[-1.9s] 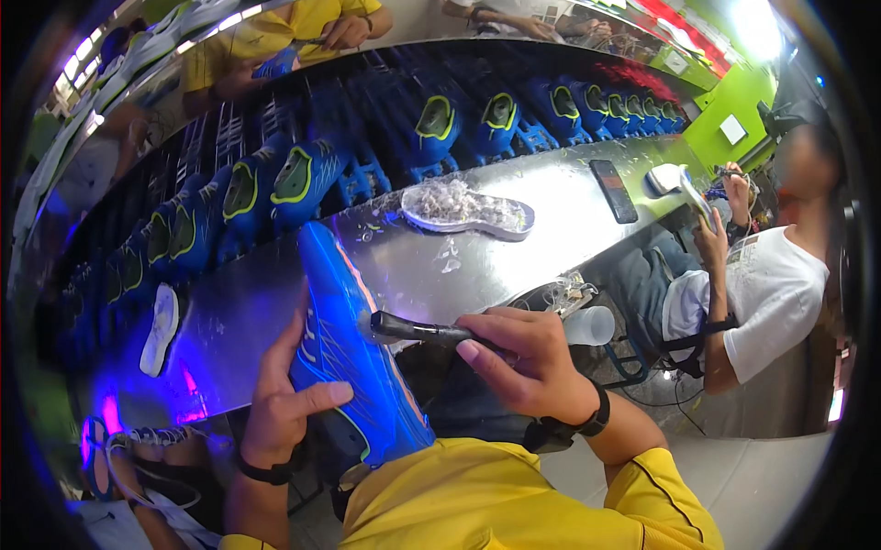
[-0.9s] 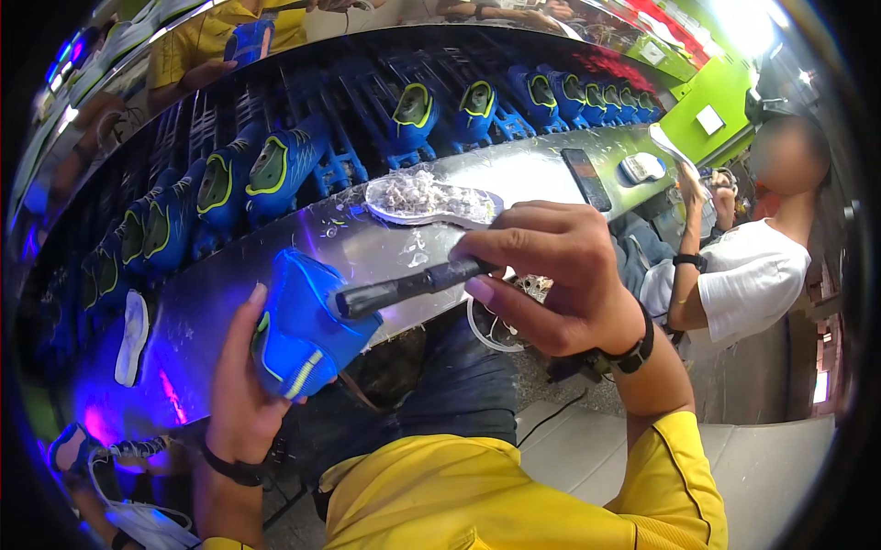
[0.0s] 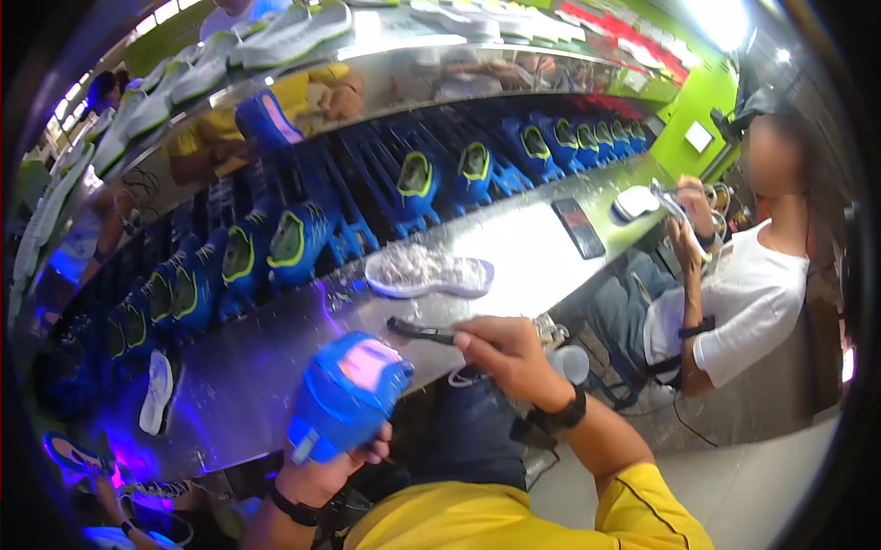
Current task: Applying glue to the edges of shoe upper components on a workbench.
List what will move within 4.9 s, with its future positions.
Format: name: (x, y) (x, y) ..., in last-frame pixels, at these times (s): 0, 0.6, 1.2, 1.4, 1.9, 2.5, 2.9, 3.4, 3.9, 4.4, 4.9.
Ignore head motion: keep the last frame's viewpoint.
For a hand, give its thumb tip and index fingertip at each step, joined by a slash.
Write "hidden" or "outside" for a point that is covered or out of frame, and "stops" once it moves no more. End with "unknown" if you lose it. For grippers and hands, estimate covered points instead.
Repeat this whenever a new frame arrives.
black-handled glue brush: (427, 333) (478, 311) (471, 338) (450, 357) (368, 375) (314, 398) (322, 454) (340, 486) (345, 428) (281, 373) (309, 390)
blue shoe upper with lime collar: (347, 395) (353, 201) (345, 218) stops
blue shoe upper with lime collar: (245, 252) (246, 259) (247, 265) (240, 274) (243, 372) (277, 454) (281, 456) (284, 443) (302, 401) (243, 357) (230, 344)
left hand: (311, 388)/(370, 400) (367, 202)/(354, 165) (263, 241)/(250, 221) (223, 243)/(217, 235) (269, 405)/(227, 356) (305, 469)/(258, 454) (302, 472)/(256, 456) (309, 458)/(257, 429) (297, 421)/(257, 369) (259, 398)/(240, 352) (240, 392)/(194, 321)
right hand: (455, 344)/(454, 334) (506, 328)/(493, 335) (496, 354)/(479, 361) (476, 374)/(463, 378) (388, 394)/(394, 400) (329, 408)/(334, 407) (343, 464)/(345, 462) (366, 495)/(358, 480) (385, 443)/(378, 421) (303, 385)/(296, 368) (322, 402)/(321, 389)

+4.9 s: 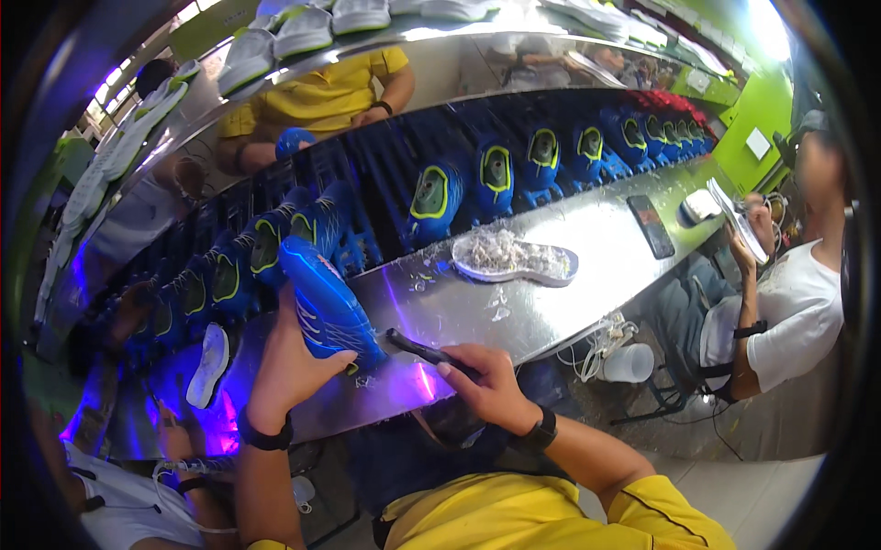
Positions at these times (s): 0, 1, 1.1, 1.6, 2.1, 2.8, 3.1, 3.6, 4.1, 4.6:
black-handled glue brush: (427, 353) (451, 389) (454, 409) (481, 432) (510, 373) (503, 347) (520, 349) (529, 351) (487, 328) (547, 288)
blue shoe upper with lime collar: (328, 305) (391, 415) (382, 413) (361, 395) (390, 398) (388, 402) (385, 403) (397, 393) (409, 407) (398, 224)
left hand: (348, 354)/(302, 275) (389, 449)/(353, 357) (378, 445)/(345, 353) (336, 399)/(326, 331) (344, 363)/(376, 357) (371, 408)/(434, 421) (367, 412)/(436, 420) (366, 414)/(427, 413) (359, 393)/(430, 383) (406, 197)/(388, 174)
right hand: (441, 366)/(439, 353) (486, 403)/(479, 388) (490, 419)/(481, 404) (528, 439)/(518, 420) (576, 369)/(566, 347) (547, 348)/(532, 319) (548, 354)/(536, 331) (583, 348)/(571, 316) (519, 332)/(519, 346) (570, 307)/(560, 302)

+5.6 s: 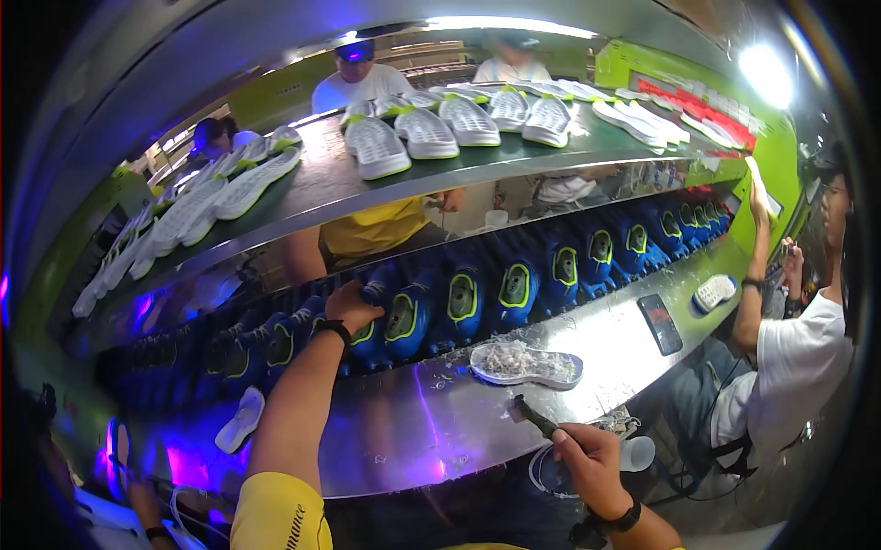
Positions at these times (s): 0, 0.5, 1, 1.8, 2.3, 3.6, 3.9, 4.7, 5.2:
black-handled glue brush: (540, 421) (526, 440) (492, 450) (415, 436) (401, 475) (412, 432) (393, 428) (428, 451) (432, 489)
blue shoe upper with lime collar: (365, 319) (332, 386) (331, 399) (360, 487) (356, 490) (360, 426) (344, 409) (349, 451) (386, 497)
left hand: (381, 311)/(360, 286) (339, 390)/(304, 354) (368, 427)/(317, 379) (386, 504)/(349, 479) (383, 508)/(342, 485) (368, 450)/(352, 399) (361, 447)/(342, 393) (350, 473)/(331, 422) (369, 522)/(356, 453)
right hand: (555, 435)/(550, 433) (541, 455)/(537, 454) (510, 467)/(510, 462) (430, 448)/(434, 453) (418, 485)/(420, 495) (438, 446)/(432, 426) (413, 441)/(407, 424) (449, 468)/(449, 460) (458, 499)/(453, 487)

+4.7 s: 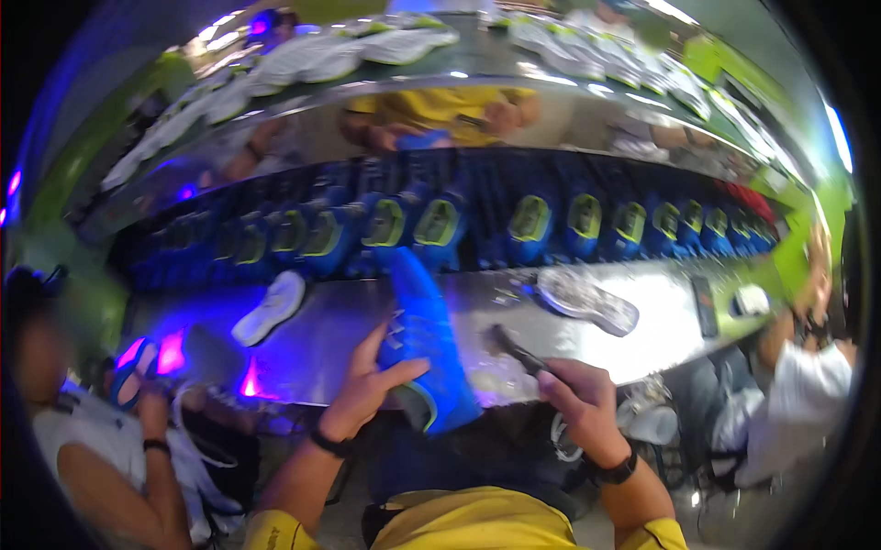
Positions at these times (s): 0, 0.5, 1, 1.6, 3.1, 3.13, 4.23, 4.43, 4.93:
black-handled glue brush: (520, 355) (525, 395) (529, 408) (557, 408) (586, 331) (580, 328) (584, 338) (614, 340) (596, 367)
blue shoe upper with lime collar: (427, 344) (477, 398) (481, 384) (480, 370) (494, 394) (493, 391) (508, 317) (556, 219) (526, 206)
blue shoe upper with lime collar: (387, 224) (387, 224) (387, 224) (387, 224) (387, 224) (387, 224) (387, 224) (394, 230) (406, 241)
left hand: (432, 366)/(416, 308) (453, 424)/(444, 344) (449, 404)/(447, 336) (429, 346)/(438, 327) (434, 373)/(454, 365) (433, 367)/(451, 358) (439, 304)/(458, 284) (523, 213)/(508, 182) (517, 202)/(505, 181)
right hand: (541, 377)/(536, 369) (550, 409)/(546, 397) (559, 422)/(554, 407) (599, 420)/(599, 400) (581, 411)/(603, 338) (566, 424)/(599, 337) (609, 370)/(598, 349) (629, 371)/(618, 355) (611, 399)/(604, 380)

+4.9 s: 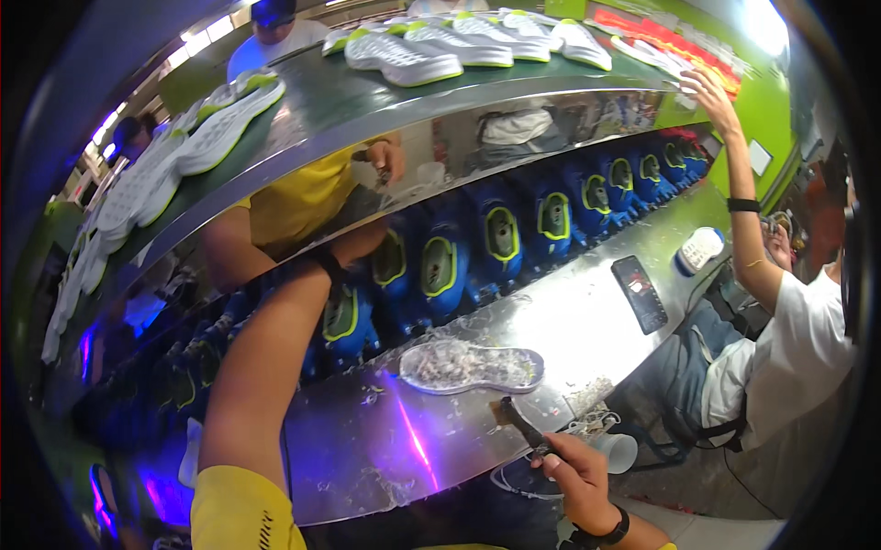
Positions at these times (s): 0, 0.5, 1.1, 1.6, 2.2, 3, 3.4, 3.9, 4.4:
black-handled glue brush: (523, 426) (512, 433) (475, 454) (444, 469) (366, 469) (350, 518) outside outside (305, 495)
blue shoe upper with lime collar: (390, 261) (377, 278) stops
blue shoe upper with lime collar: (298, 332) (307, 330) (311, 480) (227, 437) (308, 521) (311, 522) (308, 524) (326, 512) (278, 467)
left hand: (395, 245)/(378, 222) (308, 309)/(285, 287) (325, 531)/(306, 460) (256, 482)/(212, 438) (333, 535)/(279, 512) (334, 536)/(286, 526) (333, 539)/(285, 518) (330, 523)/(281, 490) (293, 503)/(263, 459)
right hand: (550, 458)/(537, 436) (533, 458)/(516, 439) (375, 522)/(381, 474) (454, 493)/(463, 476) (387, 483)/(392, 493) (372, 531)/(376, 532) outside outside (336, 510)/(325, 489)

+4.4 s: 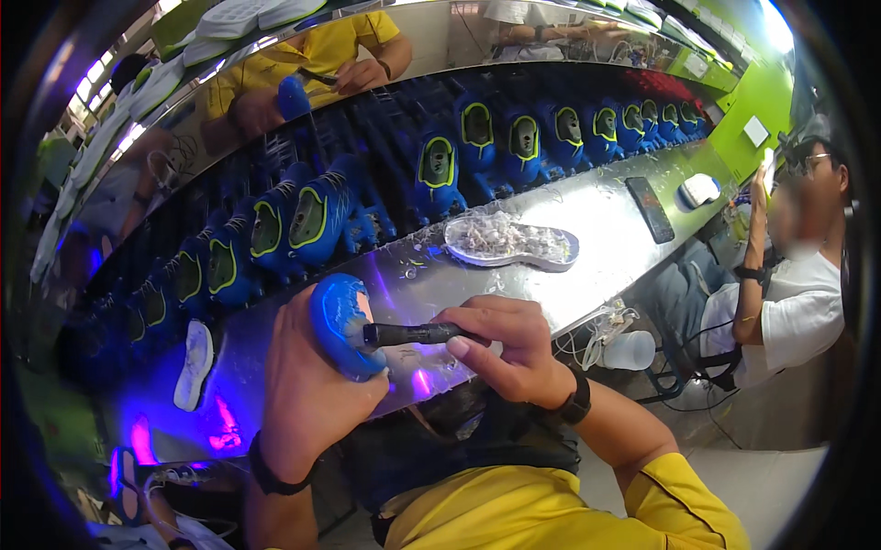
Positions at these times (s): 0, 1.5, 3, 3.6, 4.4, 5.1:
black-handled glue brush: (413, 334) (482, 413) (552, 365) (533, 352) (511, 343) (564, 318)
blue shoe upper with lime collar: (346, 326) (395, 417) (412, 419) (389, 423) (458, 409) (405, 185)
left hand: (371, 366)/(350, 299) (382, 447)/(348, 360) (323, 385)/(366, 379) (342, 428)/(419, 434) (377, 388)/(428, 365) (422, 176)/(403, 156)
right hand: (453, 346)/(442, 319) (527, 418)/(513, 400) (618, 354)/(607, 327) (602, 340)/(578, 304) (551, 359)/(541, 347) (584, 353)/(570, 327)

